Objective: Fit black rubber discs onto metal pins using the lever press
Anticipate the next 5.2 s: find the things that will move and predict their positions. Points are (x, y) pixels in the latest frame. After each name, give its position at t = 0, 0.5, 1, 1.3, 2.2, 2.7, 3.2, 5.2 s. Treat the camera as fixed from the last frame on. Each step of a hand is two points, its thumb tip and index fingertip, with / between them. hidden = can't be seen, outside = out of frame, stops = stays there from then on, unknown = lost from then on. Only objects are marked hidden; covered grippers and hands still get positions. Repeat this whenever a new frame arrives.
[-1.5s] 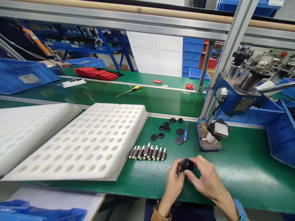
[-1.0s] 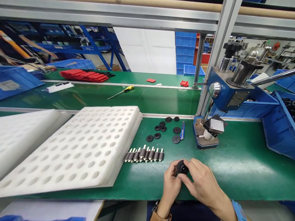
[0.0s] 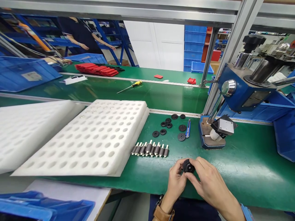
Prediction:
metal pin with large black disc: (184, 167) (184, 167) (196, 173) (196, 175) (193, 179) (199, 181) (209, 190) (227, 119)
small black rubber disc: (189, 168) (190, 167) (202, 172) (203, 173) (201, 182) (206, 183) (214, 190) (229, 121)
left hand: (189, 169)/(190, 164) (189, 169)/(190, 163) (193, 176)/(199, 173) (193, 177)/(199, 174) (199, 183)/(199, 175) (199, 184)/(201, 181) (206, 192)/(211, 185) (237, 120)/(235, 118)
right hand: (188, 174)/(188, 166) (190, 173)/(188, 166) (203, 179)/(199, 170) (203, 181)/(200, 171) (200, 191)/(198, 177) (216, 190)/(205, 167) (220, 171)/(194, 175) unknown

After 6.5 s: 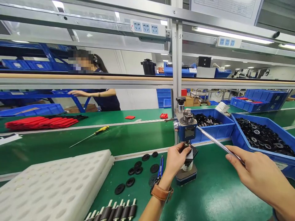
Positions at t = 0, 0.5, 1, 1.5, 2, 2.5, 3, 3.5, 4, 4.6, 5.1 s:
metal pin with large black disc: (186, 148) (184, 148) (186, 148) (186, 148) (186, 148) (185, 149) (185, 148) (171, 195) (176, 206) (180, 209) (182, 213)
small black rubber disc: (188, 150) (187, 150) (188, 150) (188, 150) (188, 150) (187, 151) (188, 150) (173, 193) (178, 205) (181, 207) (184, 212)
press lever with red knob: (221, 146) (219, 146) (216, 148) (215, 149) (214, 149) (214, 151) (216, 152) (223, 109) stops
left hand: (190, 148)/(191, 146) (190, 148)/(191, 146) (190, 148)/(190, 146) (190, 149)/(190, 146) (190, 149)/(191, 146) (190, 149)/(190, 145) (190, 149)/(191, 146) (170, 190)/(171, 197) (174, 201)/(177, 197) (178, 205)/(180, 202) (180, 204)/(183, 207)
right hand: (227, 156)/(223, 152) (225, 158)/(221, 151) (225, 161)/(221, 152) (224, 162)/(221, 156) (221, 162)/(220, 157) (220, 162)/(219, 159) (225, 162)/(223, 158) (203, 189)/(205, 170) (188, 218)/(180, 205) (192, 217)/(182, 208) (192, 219)/(187, 220)

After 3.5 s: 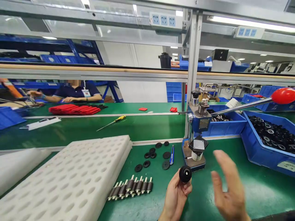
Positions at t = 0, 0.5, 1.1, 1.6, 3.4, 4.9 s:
metal pin with large black disc: (185, 175) (188, 185) (191, 188) (193, 192) hidden hidden
small black rubber disc: (186, 174) (190, 184) (193, 187) (195, 191) hidden hidden
metal pin with dark sleeve: (150, 185) (150, 185) (150, 185) (150, 185) (150, 185) (154, 189)
left hand: (184, 171)/(184, 177) (187, 180)/(189, 178) (190, 184)/(191, 183) (191, 184)/(193, 188) (166, 186)/(166, 185) (155, 185)/(156, 184)
right hand: (216, 172)/(220, 155) (199, 195)/(193, 184) (202, 196)/(194, 187) (202, 197)/(198, 197) (220, 132)/(220, 127) (164, 167)/(161, 165)

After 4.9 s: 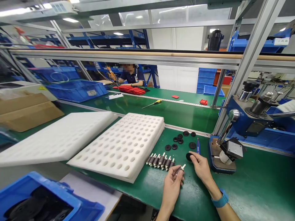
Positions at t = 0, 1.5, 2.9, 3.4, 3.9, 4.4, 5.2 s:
metal pin with dark sleeve: (180, 171) (172, 176) (196, 193) (197, 195) (201, 195) (211, 202) (202, 196)
large black rubber disc: (189, 157) (175, 173) (201, 192) (202, 194) (206, 196) (215, 201) (207, 197)
small black rubber disc: (174, 147) (174, 147) (209, 192) (210, 195) (215, 198) (223, 201) (214, 198)
left hand: (182, 168)/(181, 167) (171, 176)/(175, 172) (207, 193)/(206, 187) (207, 198)/(208, 191) (207, 198)/(210, 197) (208, 202)/(216, 200) (209, 198)/(211, 197)
right hand: (191, 155)/(187, 152) (177, 152)/(174, 145) (207, 199)/(207, 183) (209, 202)/(208, 188) (214, 205)/(213, 190) (223, 213)/(218, 195) (211, 207)/(211, 190)

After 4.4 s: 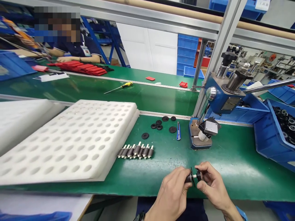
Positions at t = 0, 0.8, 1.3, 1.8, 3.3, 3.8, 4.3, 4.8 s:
press lever with red knob: (270, 87) (270, 87) (270, 87) (270, 87) (280, 132) (269, 132) (259, 131) (256, 127)
metal pin with dark sleeve: (189, 178) (182, 175) (190, 151) (197, 128) (210, 121) stops
large black rubber disc: (192, 177) (186, 175) (186, 178) (205, 128) (212, 123) stops
small black rubber disc: (199, 176) (192, 176) (191, 180) (209, 129) hidden hidden hidden hidden
left hand: (186, 181)/(193, 177) (187, 177)/(189, 176) (189, 179)/(189, 176) (203, 129)/(199, 127) (217, 121)/(216, 123) stops
right hand: (198, 186)/(196, 172) (187, 185)/(188, 170) (188, 190)/(188, 172) (236, 148)/(239, 135) outside unknown

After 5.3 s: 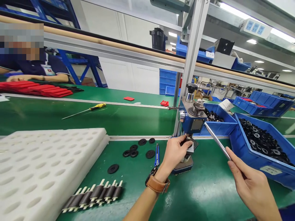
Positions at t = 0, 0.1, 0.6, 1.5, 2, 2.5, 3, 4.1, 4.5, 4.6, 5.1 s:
press lever with red knob: (220, 145) (222, 143) (218, 145) (217, 145) (217, 145) (252, 135) (246, 101) (246, 101) hidden hidden hidden
metal pin with dark sleeve: (186, 141) (186, 140) (186, 141) (185, 141) (185, 143) (174, 160) (168, 192) (224, 125) hidden hidden hidden
large black rubber disc: (189, 143) (188, 142) (189, 143) (187, 143) (188, 144) (177, 163) (168, 191) (225, 125) hidden hidden hidden
small black rubber disc: hidden hidden hidden hidden hidden hidden (170, 190) (226, 125) hidden hidden hidden
left hand: (191, 141)/(192, 141) (191, 141)/(192, 141) (191, 142)/(192, 142) (191, 142)/(192, 142) (191, 143)/(192, 141) (176, 156)/(179, 154) (166, 188)/(169, 190) (167, 196)/(171, 191) (109, 203)/(114, 191) (107, 201)/(115, 185) (103, 205)/(119, 187)
right hand: (231, 165)/(228, 149) (231, 165)/(227, 149) (229, 166)/(226, 152) (225, 166)/(225, 152) (226, 165)/(226, 154) (252, 170)/outside (188, 200)/(189, 177) (231, 125)/(225, 124) (157, 169)/(153, 158) (135, 185)/(129, 171) (117, 201)/(124, 202)

